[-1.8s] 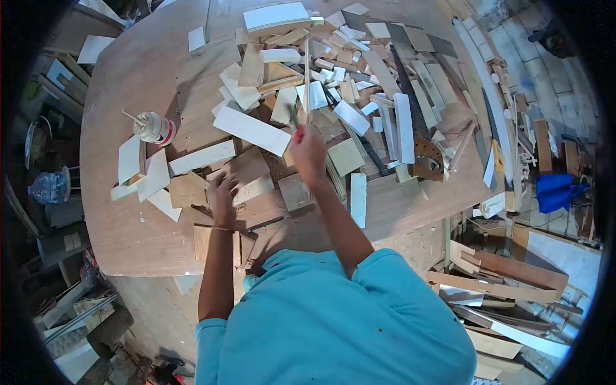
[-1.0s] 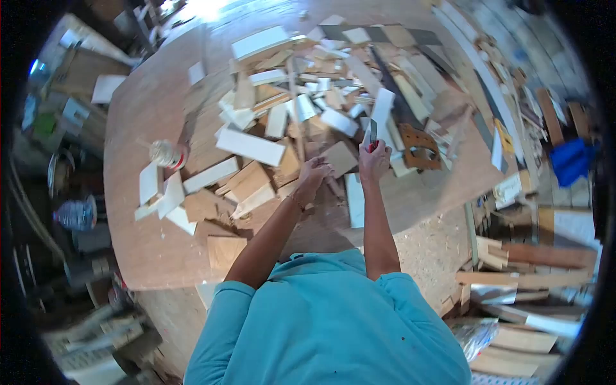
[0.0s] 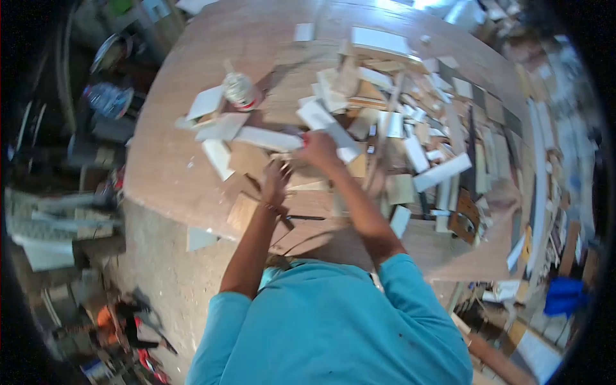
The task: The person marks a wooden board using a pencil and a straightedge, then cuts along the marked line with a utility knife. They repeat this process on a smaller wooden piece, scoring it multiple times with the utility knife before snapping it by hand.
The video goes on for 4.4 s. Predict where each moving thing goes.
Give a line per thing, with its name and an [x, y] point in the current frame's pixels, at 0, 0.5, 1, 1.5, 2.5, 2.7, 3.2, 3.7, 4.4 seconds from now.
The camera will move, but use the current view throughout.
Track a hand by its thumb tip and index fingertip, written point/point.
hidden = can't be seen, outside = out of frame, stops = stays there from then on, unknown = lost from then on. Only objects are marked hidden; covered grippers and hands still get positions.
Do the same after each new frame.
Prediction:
red utility knife: [302, 141] [301, 185] [299, 217] [284, 215] [280, 215] [253, 229] [215, 224] [214, 204] [200, 200]
long white wooden strip: [268, 139] [231, 156] [227, 178] [226, 183] [227, 195] [221, 197] [198, 185] [193, 168] [185, 168]
small square plywood piece: [244, 212] [244, 212] [259, 213] [263, 203] [258, 213] [254, 213] [218, 197] [218, 197] [205, 195]
left hand: [277, 157]/[283, 157] [264, 170]/[268, 172] [249, 231]/[241, 229] [245, 224]/[237, 215] [237, 228]/[236, 224] [233, 229]/[232, 226] [196, 222]/[195, 218] [178, 225]/[178, 219] [185, 220]/[187, 217]
right hand: [300, 152]/[306, 146] [284, 196]/[301, 196] [279, 213]/[287, 209] [277, 228]/[287, 211] [270, 226]/[285, 218] [243, 246]/[255, 223] [207, 234]/[220, 221] [206, 210]/[214, 205] [197, 214]/[204, 200]

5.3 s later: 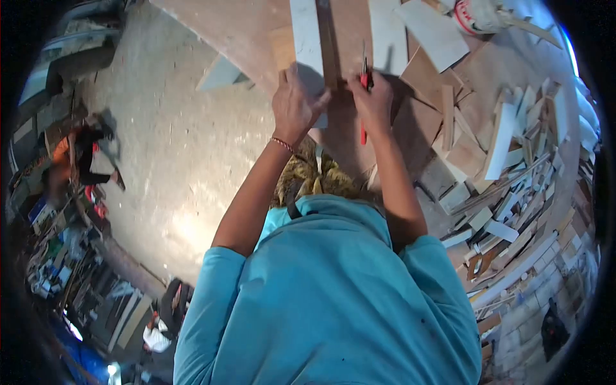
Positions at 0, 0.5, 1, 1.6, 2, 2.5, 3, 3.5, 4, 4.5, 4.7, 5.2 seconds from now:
red utility knife: [365, 91] [375, 60] [381, 92] stops
long white wooden strip: [308, 43] [318, 24] [318, 19] [318, 19] [313, 18] outside [300, 29] stops
dark pencil: [423, 188] [423, 188] [423, 188] [437, 179] [391, 104] [349, 2] outside outside stops
left hand: [327, 92]/[296, 63] [345, 91]/[311, 55] [400, 155]/[407, 138] [396, 165]/[397, 149] [321, 126]/[296, 109] [350, 101]/[302, 80] [319, 91]/[310, 95] [338, 104]/[301, 85] [333, 110]/[304, 83] stops
right hand: [350, 76]/[355, 81] [364, 66]/[382, 53] [436, 145]/[445, 143] [435, 186]/[440, 184] [384, 107]/[385, 109] [331, 6]/[340, 15] [302, 4]/outside [309, 5]/[324, 5] [310, 4]/[321, 2] stops

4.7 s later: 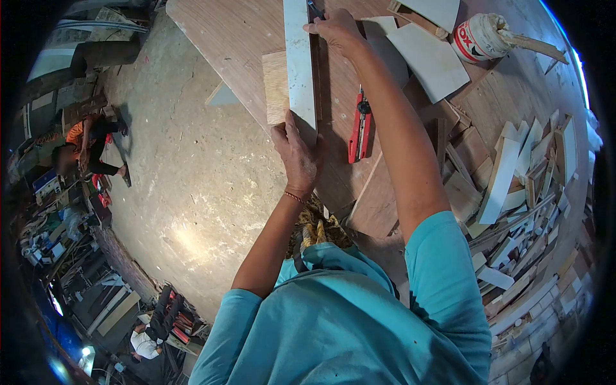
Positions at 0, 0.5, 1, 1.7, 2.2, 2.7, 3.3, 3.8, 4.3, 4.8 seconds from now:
long white wooden strip: [299, 58] [299, 57] [299, 58] [300, 60] [298, 62] [297, 62] [301, 69] [300, 73] [298, 72] [299, 67]
dark pencil: [316, 12] [317, 11] [319, 11] [324, 32] [322, 36] [322, 35] [320, 35] [327, 37] [358, 30] [322, 134]
left hand: [315, 138]/[287, 109] [313, 138]/[288, 108] [315, 138]/[285, 109] [322, 132]/[288, 109] [318, 134]/[290, 111] [319, 136]/[288, 111] [306, 139]/[288, 113] [307, 135]/[299, 88] stops
right hand: [303, 31]/[316, 26] [305, 30]/[316, 24] [304, 31]/[314, 27] [319, 41]/[326, 36] [318, 47]/[320, 42] [317, 48]/[318, 43] [320, 49]/[323, 42] [321, 47]/[322, 41] [342, 30]/[346, 33] [304, 144]/[331, 120]

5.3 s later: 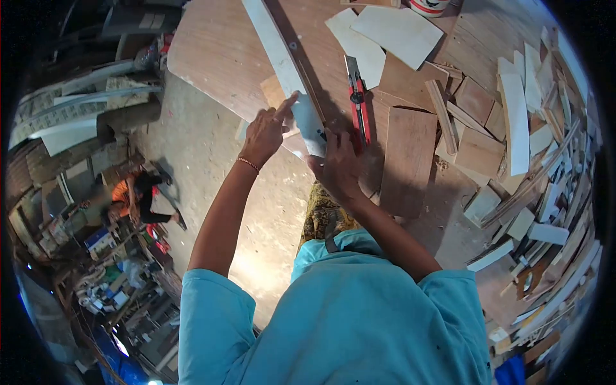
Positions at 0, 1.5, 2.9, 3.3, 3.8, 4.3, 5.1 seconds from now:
long white wooden strip: [285, 69] [279, 52] stops
dark pencil: [322, 136] [315, 124] [317, 125] stops
left hand: [281, 125]/[296, 95] [274, 72]/[287, 70] [277, 71]/[289, 72] [278, 67]/[288, 72] [277, 67]/[288, 73] [277, 68]/[288, 72] [274, 71]/[290, 72]
right hand: [313, 159]/[329, 130] [301, 132]/[325, 118] [300, 134]/[326, 118] [305, 137]/[331, 118] stops

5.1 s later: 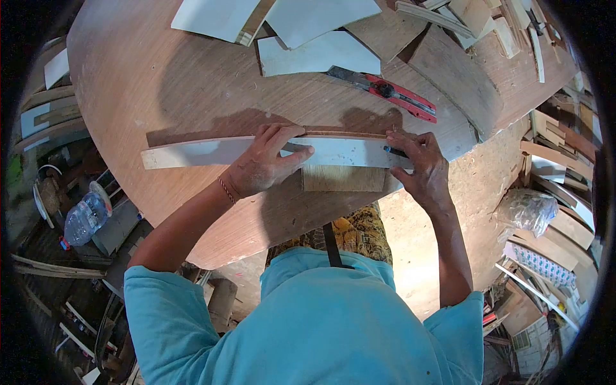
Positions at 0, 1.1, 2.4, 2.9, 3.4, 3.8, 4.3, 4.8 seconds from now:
long white wooden strip: [274, 150] [262, 152] [289, 159] [301, 157] [287, 155] [286, 154] [290, 154] [304, 155]
dark pencil: [396, 152] [396, 151] [407, 129] [400, 127] [392, 144] [387, 144] [385, 147] [389, 126]
left hand: [296, 167]/[312, 150] [325, 181]/[336, 155] [388, 169]/[351, 155] [389, 161]/[337, 145] stops
right hand: [394, 170]/[391, 135] [395, 172]/[392, 140] [409, 141]/[402, 131] [407, 134]/[403, 125] [408, 177]/[392, 134] [404, 172]/[390, 135] [405, 170]/[394, 138] [395, 146]/[389, 126]

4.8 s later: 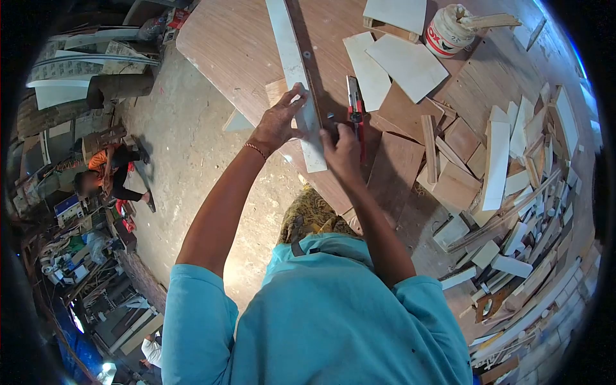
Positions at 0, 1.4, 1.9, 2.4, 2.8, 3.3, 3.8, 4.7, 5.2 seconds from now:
dark pencil: [332, 125] [324, 73] [324, 90] [315, 55] [314, 58] [321, 86] [332, 122] stops
right hand: [318, 131]/[332, 129] [312, 71]/[315, 73] [314, 93]/[321, 95] [304, 60]/[315, 64] [304, 63]/[314, 68] [314, 90]/[319, 92] [320, 121]/[328, 124] stops

